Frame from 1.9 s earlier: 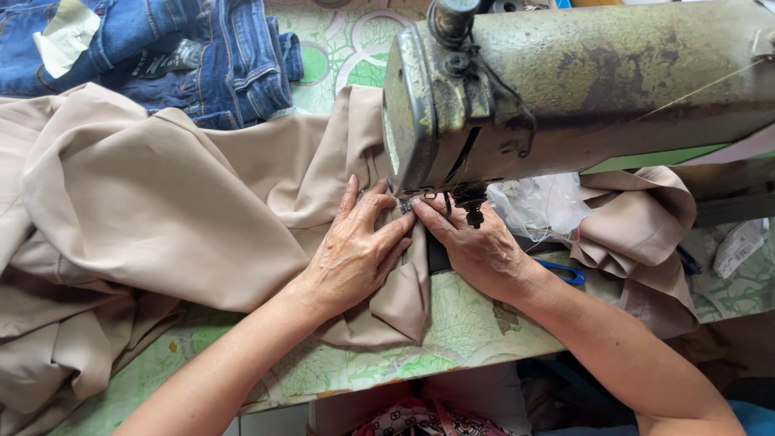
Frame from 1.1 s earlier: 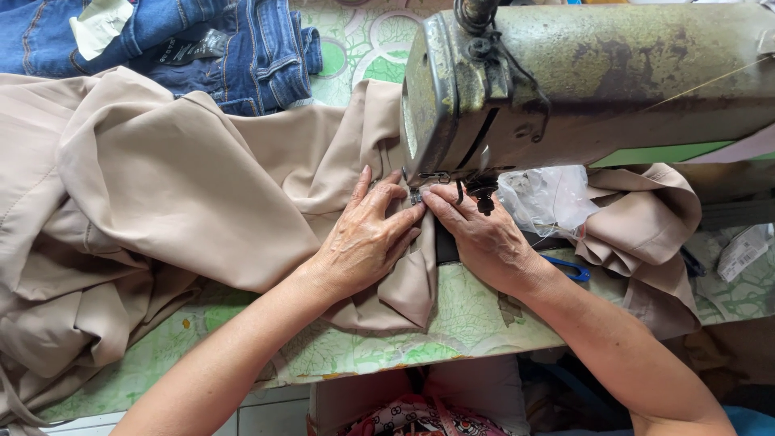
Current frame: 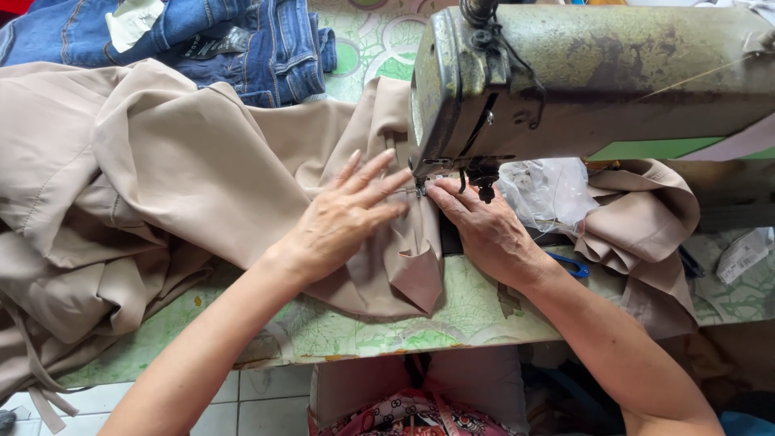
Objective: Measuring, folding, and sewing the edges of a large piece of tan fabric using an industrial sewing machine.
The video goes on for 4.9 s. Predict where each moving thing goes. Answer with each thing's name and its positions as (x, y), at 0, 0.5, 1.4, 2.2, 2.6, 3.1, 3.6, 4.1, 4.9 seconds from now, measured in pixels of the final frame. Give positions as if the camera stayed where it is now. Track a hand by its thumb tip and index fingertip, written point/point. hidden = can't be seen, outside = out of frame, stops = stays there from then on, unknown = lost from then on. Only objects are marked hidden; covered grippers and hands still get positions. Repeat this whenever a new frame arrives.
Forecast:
large tan fabric garment: (224, 188) (206, 225) (207, 222) (218, 226) (229, 229) (250, 237) (272, 242) (269, 240) (224, 236)
pink measuring tape: hidden outside outside outside outside outside outside (532, 424) (379, 369)
left hand: (386, 213)/(404, 206) (345, 381)/(309, 396) (361, 366)/(368, 343) (383, 357)/(394, 317) (423, 379)/(396, 312) (416, 375)/(405, 318) (395, 360)/(404, 321) (401, 362)/(404, 322) (404, 363)/(398, 330)
right hand: (461, 214)/(428, 190) (476, 202)/(448, 198) (406, 377)/(395, 367) (416, 309)/(412, 311) (439, 329)/(420, 301) (407, 403)/(425, 396) (540, 402)/(542, 393) (532, 375)/(525, 349) (433, 326)/(413, 314)

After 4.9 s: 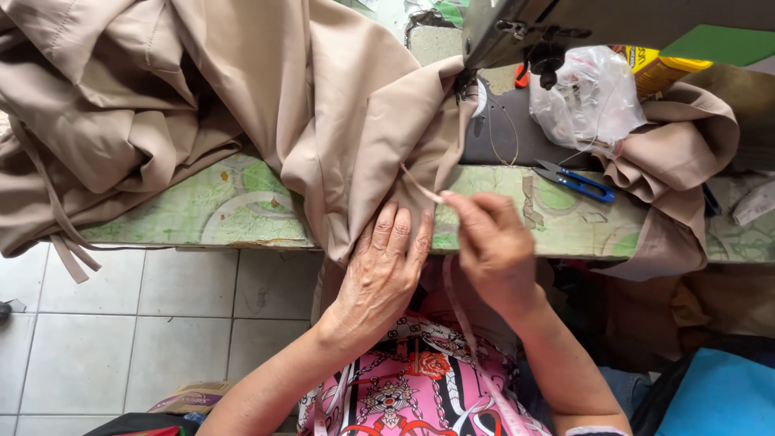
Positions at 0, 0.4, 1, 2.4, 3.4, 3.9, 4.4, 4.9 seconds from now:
pink measuring tape: (436, 199) (424, 205) (429, 209) (446, 228) (457, 242) (444, 231) (463, 353) (463, 353)
orange tailor's chalk: (521, 76) (521, 76) (521, 76) (522, 85) (520, 110) (518, 122) (533, 136) (533, 136)
left hand: (424, 252)/(427, 213) (423, 256)/(418, 219) (420, 251)/(420, 209) (431, 260)/(420, 205) (407, 241)/(410, 216) (405, 239)/(419, 201) (400, 222)/(391, 224) (382, 213)/(383, 208)
right hand: (461, 215)/(445, 197) (466, 228)/(439, 215) (465, 230)/(443, 222) (537, 81)/(518, 91) (398, 181)/(399, 186) (527, 121)/(512, 101) (437, 200)/(438, 184) (437, 170)/(439, 169)

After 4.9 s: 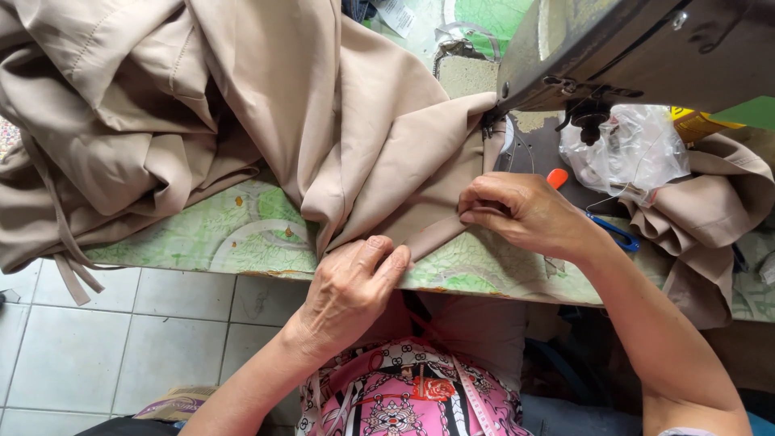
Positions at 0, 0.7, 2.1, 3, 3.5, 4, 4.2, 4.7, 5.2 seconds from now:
large tan fabric garment: (288, 121) (291, 116) (294, 109) (315, 118) (315, 109) (314, 102) (313, 99) (313, 91) (316, 93)
left hand: (404, 259)/(405, 252) (394, 264)/(400, 252) (376, 249)/(395, 236) (502, 305)/(497, 297) (496, 302)/(500, 296) (515, 346)/(496, 286) (510, 341)/(493, 282) (514, 327)/(494, 268) (512, 332)/(499, 267)
right hand: (461, 213)/(463, 211) (460, 223)/(451, 220) (445, 202)/(443, 208) (509, 257)/(494, 228) (506, 166)/(497, 145) (492, 213)/(495, 170) (492, 210)/(494, 168) (495, 190)/(495, 148) (495, 248)/(492, 196)

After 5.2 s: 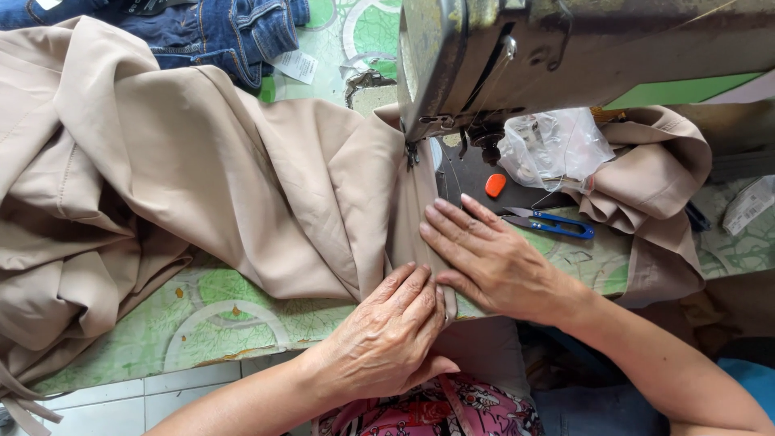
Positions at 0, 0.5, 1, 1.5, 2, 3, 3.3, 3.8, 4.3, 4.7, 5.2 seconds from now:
large tan fabric garment: (206, 179) (209, 180) (197, 169) (198, 162) (194, 159) (201, 193) (214, 201) (216, 206) (214, 202) (210, 193) (214, 179)
left hand: (466, 366)/(443, 299) (453, 357)/(439, 300) (434, 316)/(428, 263) (429, 280)/(425, 221) (422, 269)/(418, 201) (431, 319)/(435, 335) (450, 345)/(443, 323) (452, 360)/(452, 327) (435, 294)/(416, 283) (433, 293)/(426, 268) (430, 258)/(425, 236)
right hand: (435, 279)/(419, 228) (450, 283)/(428, 260) (432, 251)/(418, 222) (423, 215)/(410, 191) (429, 197)/(412, 181) (471, 207)/(414, 191) (465, 203)/(418, 198) (467, 307)/(429, 288) (448, 335)/(433, 316) (457, 332)/(433, 313) (453, 295)/(432, 278)

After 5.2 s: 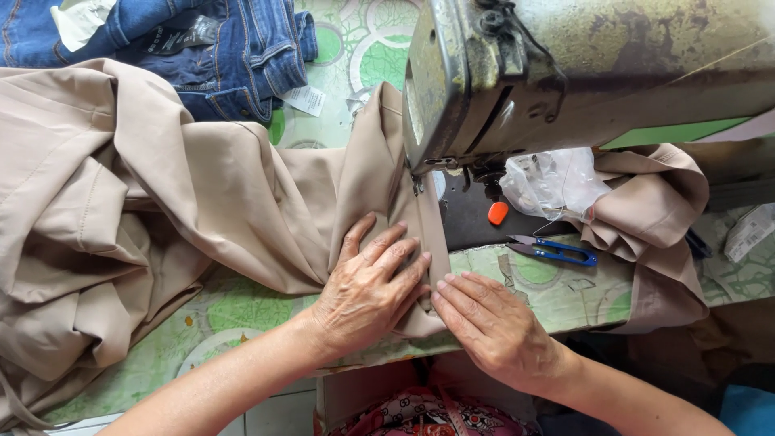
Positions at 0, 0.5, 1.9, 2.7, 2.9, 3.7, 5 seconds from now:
large tan fabric garment: (224, 203) (219, 180) (181, 211) (177, 268) (174, 269) (146, 319) (154, 304)
left hand: (431, 279)/(426, 257) (421, 241)/(415, 222) (338, 220)/(329, 242) (386, 284)/(400, 264) (344, 264)/(349, 256) (407, 415)/(406, 408) (395, 367)/(384, 325)
right hand: (455, 316)/(434, 298) (440, 273)/(429, 260) (442, 226)/(419, 209) (448, 348)/(422, 330) (444, 341)/(420, 327) (385, 407)/(378, 395) (417, 332)/(392, 326)

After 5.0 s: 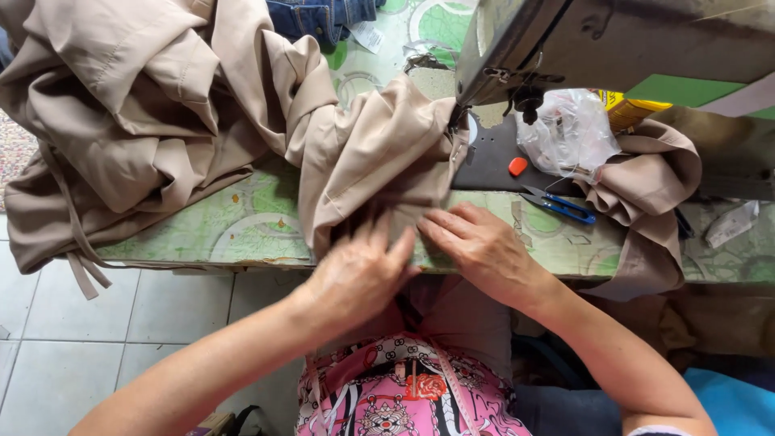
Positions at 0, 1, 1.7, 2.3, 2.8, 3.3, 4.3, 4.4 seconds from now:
large tan fabric garment: (260, 121) (249, 131) (249, 131) (249, 128) (245, 131) (249, 129) (236, 114) (236, 114)
pink measuring tape: (455, 388) (452, 379) (426, 347) (455, 282) (410, 231) (413, 241) (405, 248) (405, 248)
left hand: (413, 265)/(411, 228) (422, 305)/(439, 281) (344, 374)/(335, 368) (406, 274)/(405, 246) (429, 284)/(416, 238) (417, 283)/(399, 256) stops
right hand: (441, 233)/(420, 225) (431, 332)/(436, 333) (491, 346)/(486, 325) (486, 315)/(475, 307) (437, 259)/(427, 243) (442, 257)/(436, 248) (443, 280)/(425, 261) (443, 283)/(425, 261)

